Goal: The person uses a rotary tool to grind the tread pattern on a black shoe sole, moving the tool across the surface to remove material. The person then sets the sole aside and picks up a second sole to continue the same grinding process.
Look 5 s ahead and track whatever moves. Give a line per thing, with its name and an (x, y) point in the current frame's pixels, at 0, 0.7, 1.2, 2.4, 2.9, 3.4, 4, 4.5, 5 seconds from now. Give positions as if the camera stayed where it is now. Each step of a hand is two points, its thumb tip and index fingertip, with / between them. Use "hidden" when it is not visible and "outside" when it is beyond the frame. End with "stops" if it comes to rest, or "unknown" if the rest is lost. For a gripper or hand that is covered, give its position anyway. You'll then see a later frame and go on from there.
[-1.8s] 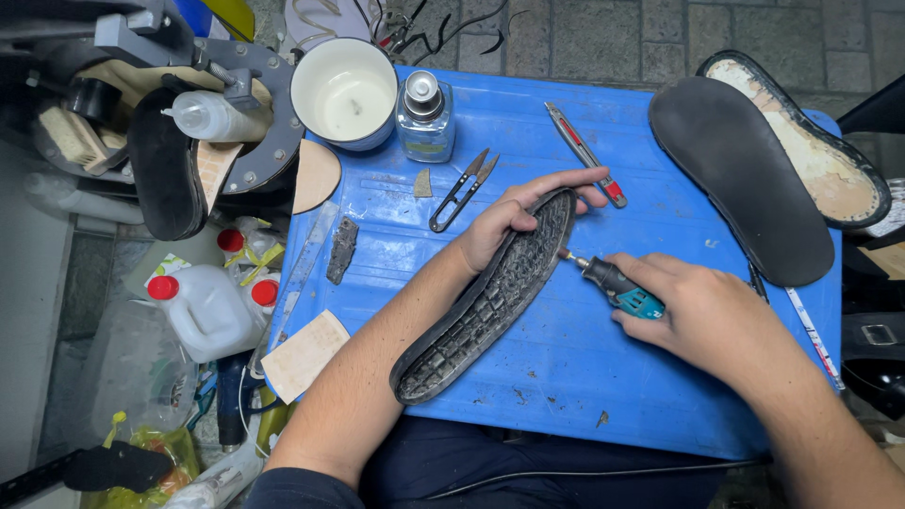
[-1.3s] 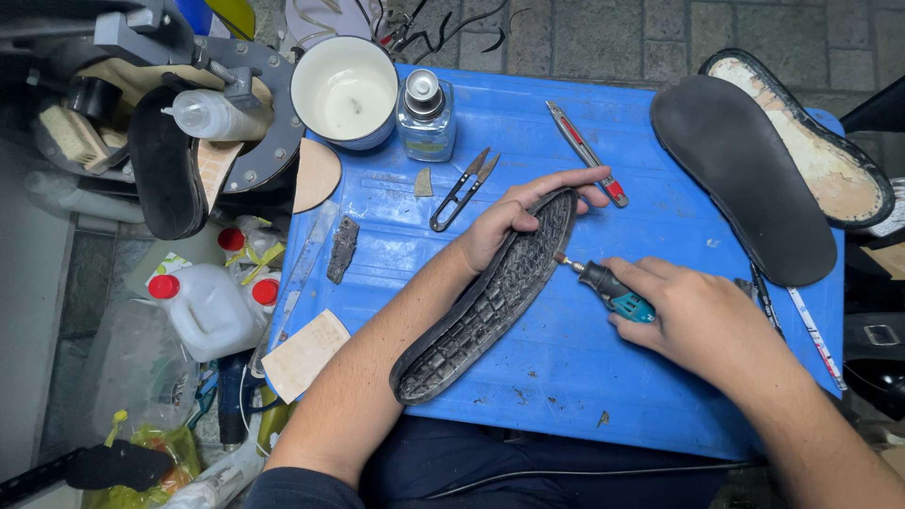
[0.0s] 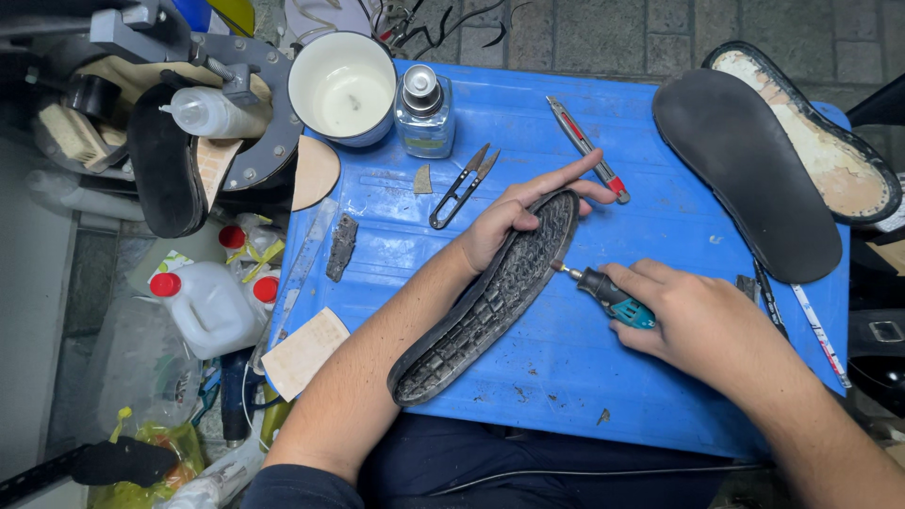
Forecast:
black treaded shoe sole: (495, 300) (496, 299) (494, 299) (496, 299) (497, 296) (496, 297) (494, 281) (485, 285) (524, 267)
teal and black rotary tool: (635, 312) (631, 316) (630, 316) (615, 334) (619, 322) (619, 320) (667, 315) (653, 297) (647, 313)
left hand: (532, 227)/(600, 153) (529, 228)/(596, 157) (529, 227)/(599, 158) (527, 231)/(597, 155) (524, 229)/(595, 152) (525, 229)/(595, 152) (514, 212)/(576, 126) (468, 186)/(535, 114) (512, 168)/(544, 118)
right hand: (610, 331)/(603, 267) (608, 336)/(599, 272) (610, 331)/(602, 268) (594, 352)/(587, 289) (595, 341)/(592, 279) (598, 341)/(593, 274) (629, 337)/(624, 268) (672, 286)/(641, 252) (664, 307)/(628, 262)

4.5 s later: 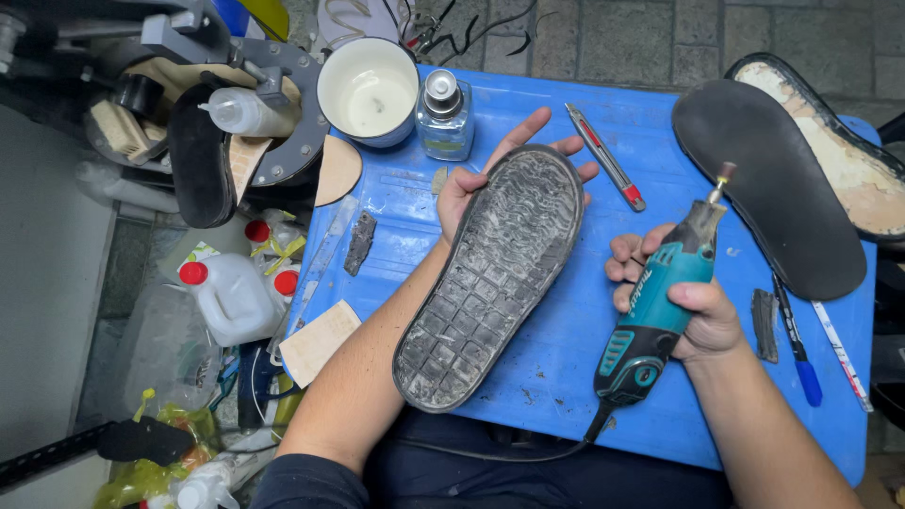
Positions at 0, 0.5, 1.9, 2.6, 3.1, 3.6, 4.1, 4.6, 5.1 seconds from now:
black treaded shoe sole: (491, 277) (532, 262) (547, 301) (558, 295) (497, 278) (495, 288) stops
teal and black rotary tool: (660, 298) (652, 313) (665, 291) (666, 286) (658, 282) (636, 330) (623, 322) (620, 318) (618, 325)
left hand: (478, 178)/(550, 109) (524, 163)/(559, 115) (557, 181)/(606, 166) (547, 195)/(582, 168) (516, 186)/(574, 174) (523, 195)/(575, 184) stops
right hand: (680, 288)/(652, 253) (670, 308)/(637, 261) (673, 274)/(650, 234) (675, 259)/(657, 229) (672, 255)/(662, 215) (610, 358)/(594, 281) (594, 346)/(576, 270) stops

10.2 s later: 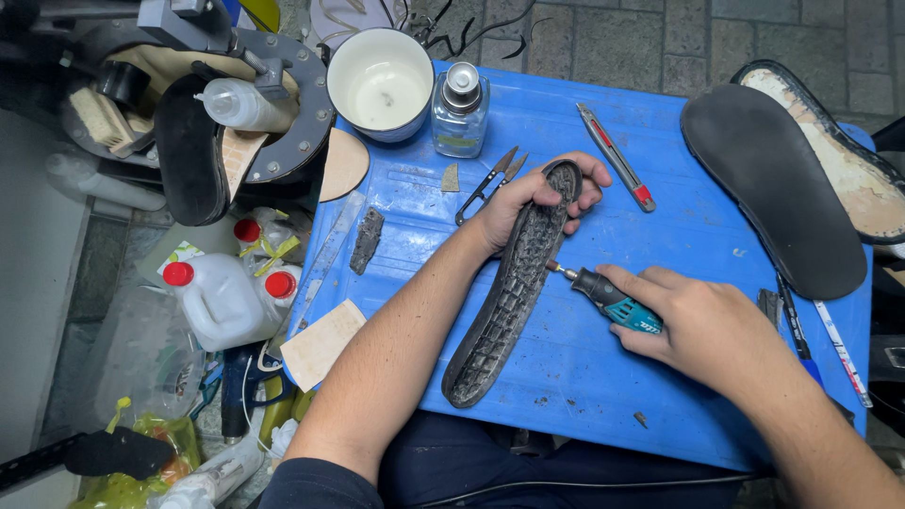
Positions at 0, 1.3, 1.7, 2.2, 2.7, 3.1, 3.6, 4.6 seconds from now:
teal and black rotary tool: (635, 315) (621, 337) (621, 343) (615, 342) (613, 346) (610, 347) stops
right hand: (611, 333)/(597, 263) (597, 354)/(585, 284) (600, 360)/(579, 292) (592, 356)/(583, 287) (592, 360)/(583, 292) (589, 362)/(579, 291) (587, 360)/(579, 290) (589, 365)/(578, 297)

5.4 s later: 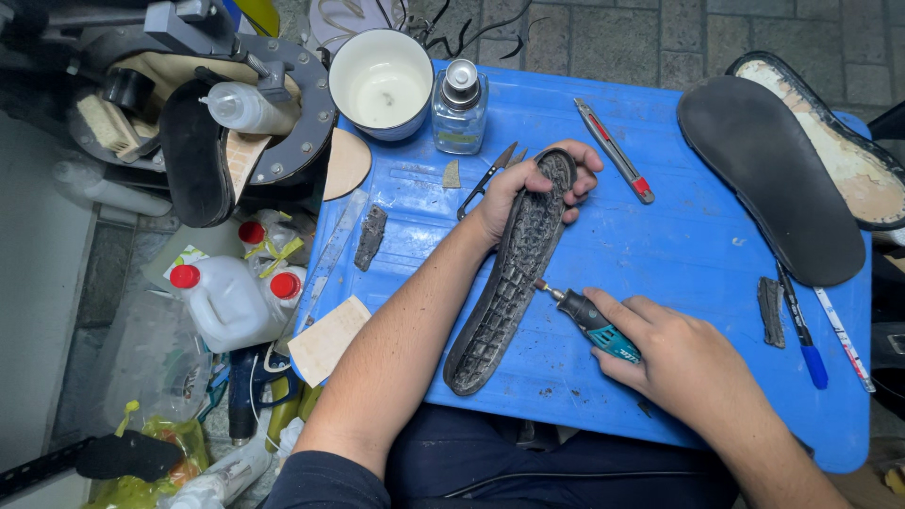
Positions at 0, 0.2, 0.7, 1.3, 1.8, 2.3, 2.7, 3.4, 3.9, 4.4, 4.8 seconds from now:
black treaded shoe sole: (512, 273) (513, 271) (512, 272) (515, 271) (514, 271) (513, 269) (514, 269) (512, 259) (530, 274) stops
teal and black rotary tool: (617, 342) (617, 343) (613, 348) (612, 348) (607, 351) (610, 344) (599, 369) (616, 351) (683, 353) (656, 356) (649, 360)
left hand: (542, 184)/(593, 168) (540, 183)/(593, 167) (543, 183)/(594, 167) (554, 178)/(598, 165) (559, 180)/(604, 165) (554, 180)/(606, 162) (553, 181)/(605, 161) (527, 168)/(599, 131) (583, 209)/(592, 181) (572, 162)/(581, 156) (571, 161)/(577, 156)
right hand: (594, 356)/(584, 287) (592, 357)/(584, 285) (591, 363)/(577, 293) (591, 361)/(577, 293) (591, 365)/(569, 295) (588, 359)/(576, 289) (586, 387)/(556, 315) (589, 362)/(582, 291) (646, 366)/(652, 294) (620, 365)/(617, 292) (617, 372)/(612, 300)

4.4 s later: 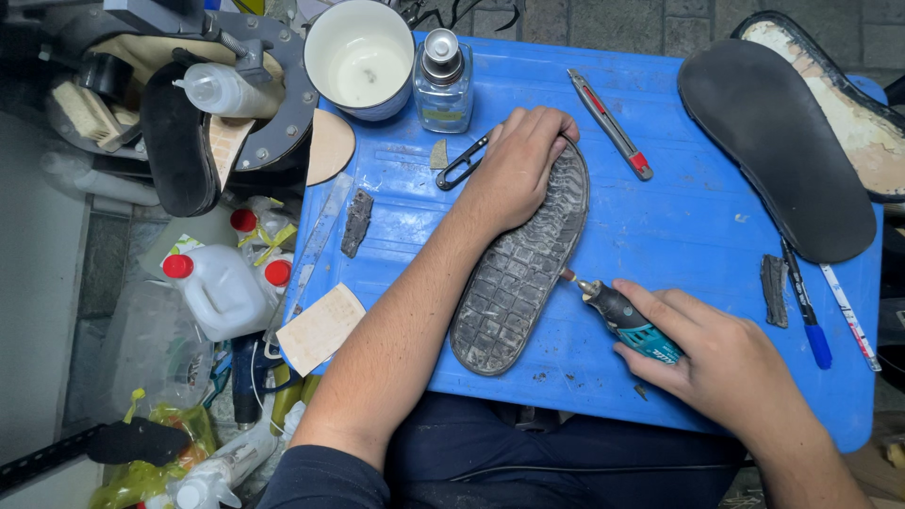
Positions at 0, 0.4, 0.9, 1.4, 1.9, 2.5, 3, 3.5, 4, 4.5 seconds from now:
black treaded shoe sole: (523, 256) (524, 256) (524, 256) (527, 255) (526, 254) (523, 259) (494, 250) (512, 251) (545, 240) (577, 211)
teal and black rotary tool: (652, 342) (644, 347) (639, 353) (660, 333) (666, 312) (657, 325) (711, 303) (633, 261) (658, 255) (693, 245)
left hand: (563, 140)/(573, 134) (562, 139)/(569, 134) (561, 140)/(568, 134) (565, 143)/(573, 136) (565, 142)/(572, 136) (561, 140)/(567, 140) (541, 127)/(555, 134) (549, 128)/(567, 124) (584, 149)/(599, 121) (617, 196)/(600, 94)
right hand: (614, 352)/(611, 277) (612, 359)/(606, 285) (608, 362)/(598, 286) (621, 350)/(621, 275) (628, 329)/(632, 258) (621, 342)/(613, 265) (685, 314)/(673, 231) (651, 247)/(617, 204) (669, 247)/(643, 199) (720, 237)/(685, 181)

